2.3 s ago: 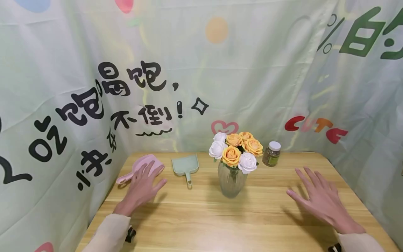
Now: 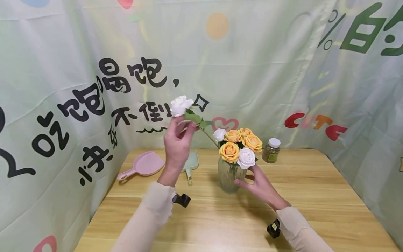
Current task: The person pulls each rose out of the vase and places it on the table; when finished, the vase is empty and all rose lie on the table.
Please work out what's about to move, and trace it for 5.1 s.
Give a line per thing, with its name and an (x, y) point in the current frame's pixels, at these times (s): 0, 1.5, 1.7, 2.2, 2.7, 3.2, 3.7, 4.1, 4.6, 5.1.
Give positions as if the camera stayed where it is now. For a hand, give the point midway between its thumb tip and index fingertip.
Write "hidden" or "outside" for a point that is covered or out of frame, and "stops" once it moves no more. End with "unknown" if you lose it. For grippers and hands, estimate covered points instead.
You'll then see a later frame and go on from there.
white rose: (181, 106) (137, 185) stops
white rose: (219, 134) (219, 134) (219, 134) (219, 134) (219, 134) (217, 130) (189, 105) (153, 107) (162, 161) (162, 180)
left hand: (196, 120) (141, 197) (139, 194) (168, 163) (223, 152) (226, 143) (203, 119) (167, 121) (168, 175) (167, 193)

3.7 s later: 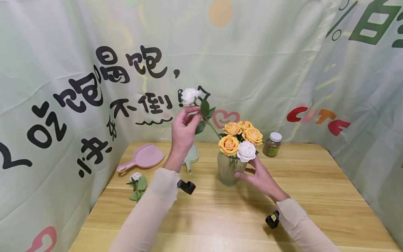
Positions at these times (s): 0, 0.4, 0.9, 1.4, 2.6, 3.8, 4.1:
white rose: (190, 97) (153, 99) (162, 153) (162, 172) (165, 171) stops
orange rose: (229, 145) (229, 145) (229, 145) (229, 145) (229, 145) (174, 105) (163, 109)
left hand: (204, 112) (167, 113) (167, 168) (167, 185) (217, 155) (192, 121) (178, 127)

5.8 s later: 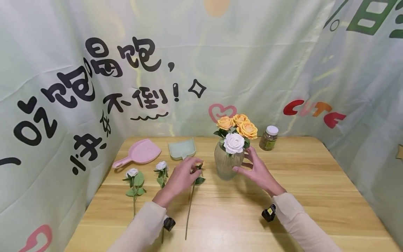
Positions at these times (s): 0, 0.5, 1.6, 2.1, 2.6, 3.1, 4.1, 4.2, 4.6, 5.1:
orange rose: (247, 130) (247, 130) (247, 130) (242, 132) (293, 98) (332, 94) (248, 165) (246, 166) (244, 168) (241, 167)
ribbed glass vase: (227, 163) (227, 163) (220, 174) stops
left hand: (207, 167) (226, 148) (218, 160) stops
right hand: (241, 156) (240, 156) (240, 158) (239, 150) (277, 112) (317, 115) (248, 179) (247, 180) (245, 182) (249, 164)

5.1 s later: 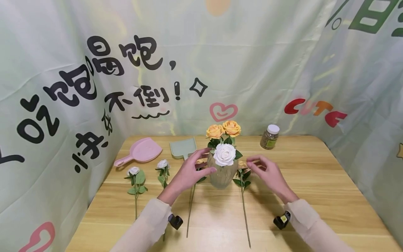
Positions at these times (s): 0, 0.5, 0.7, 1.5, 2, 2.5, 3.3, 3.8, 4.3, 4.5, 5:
orange rose: (232, 129) (231, 129) (234, 127) (301, 81) (328, 94) (283, 146) (261, 162) (264, 163) stops
right hand: (250, 163) (238, 148) (237, 144) (285, 103) (317, 116) (288, 161) (269, 176) (272, 166) (241, 168) (234, 167) (229, 163)

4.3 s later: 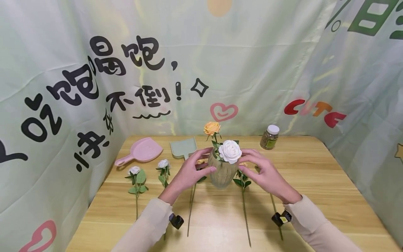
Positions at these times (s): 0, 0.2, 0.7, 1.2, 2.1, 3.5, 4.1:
white rose: (230, 152) (227, 152) (225, 151) (245, 132) (351, 88) (288, 159) (287, 160)
right hand: (242, 167) (235, 167) (230, 163) (241, 149) (325, 106) (295, 170) (299, 164)

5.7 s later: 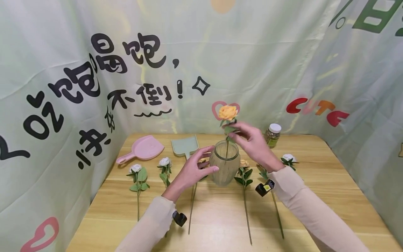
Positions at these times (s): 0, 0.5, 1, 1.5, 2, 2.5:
orange rose: (228, 113) (313, 78) (350, 107) (339, 143) (317, 159) (315, 160)
right hand: (230, 131) (297, 99) (340, 127) (340, 158) (327, 169) (322, 169)

